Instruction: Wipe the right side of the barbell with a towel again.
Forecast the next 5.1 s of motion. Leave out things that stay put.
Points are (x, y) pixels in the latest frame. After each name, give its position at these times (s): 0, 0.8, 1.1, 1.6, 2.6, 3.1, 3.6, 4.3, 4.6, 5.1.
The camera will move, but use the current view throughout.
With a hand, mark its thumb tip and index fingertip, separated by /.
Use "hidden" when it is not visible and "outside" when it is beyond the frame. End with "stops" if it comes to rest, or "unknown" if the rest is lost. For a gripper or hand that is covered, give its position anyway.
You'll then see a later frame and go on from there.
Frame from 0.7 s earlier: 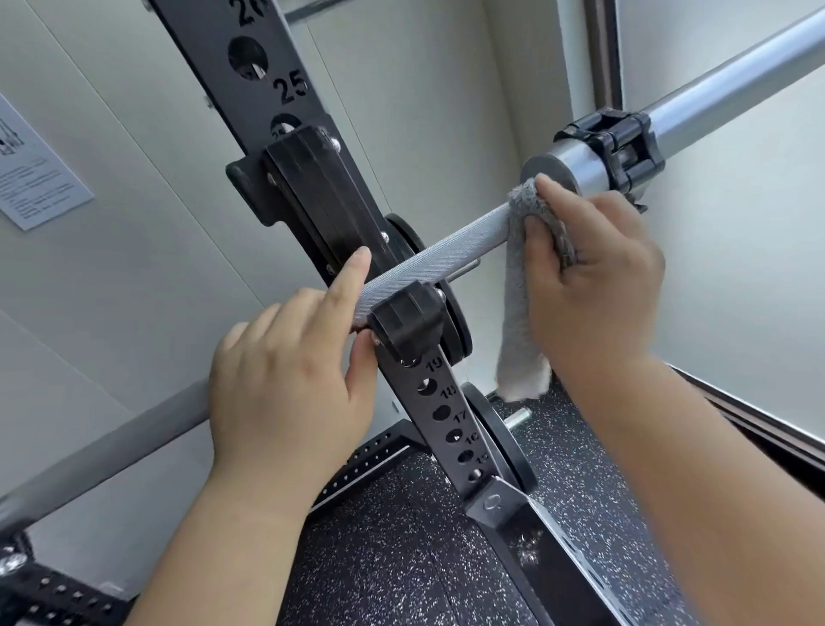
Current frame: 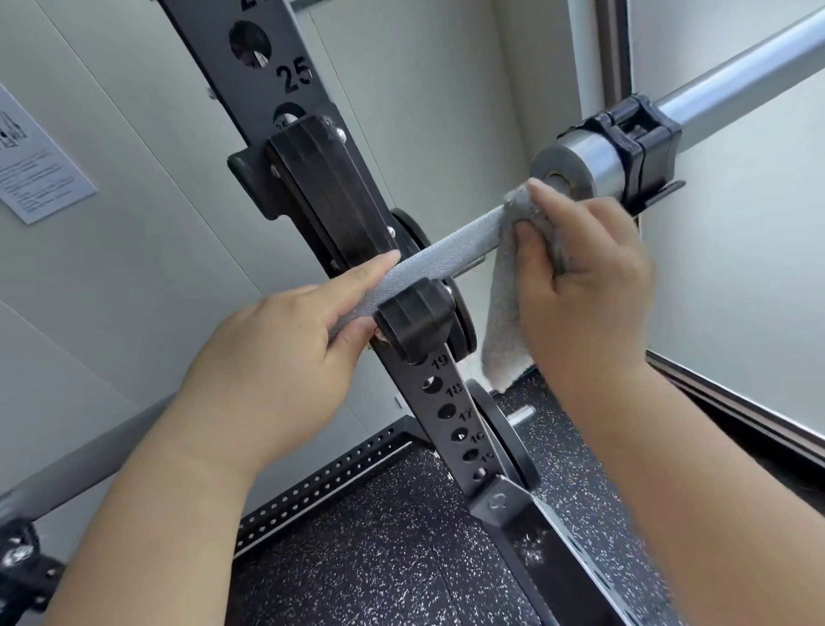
gray towel: (508, 287) (475, 304) (469, 372) (329, 503) outside outside outside outside outside outside
silver barbell: (410, 274) (397, 278) (366, 299) outside stops
left hand: (371, 312)/(399, 238) (370, 322)/(379, 270) (355, 331)/(361, 281) (131, 490)/(187, 477) outside outside outside outside outside outside
right hand: (532, 219)/(535, 189) (468, 289)/(456, 258) (474, 282)/(457, 238) (322, 401)/(316, 358) outside outside outside outside outside outside

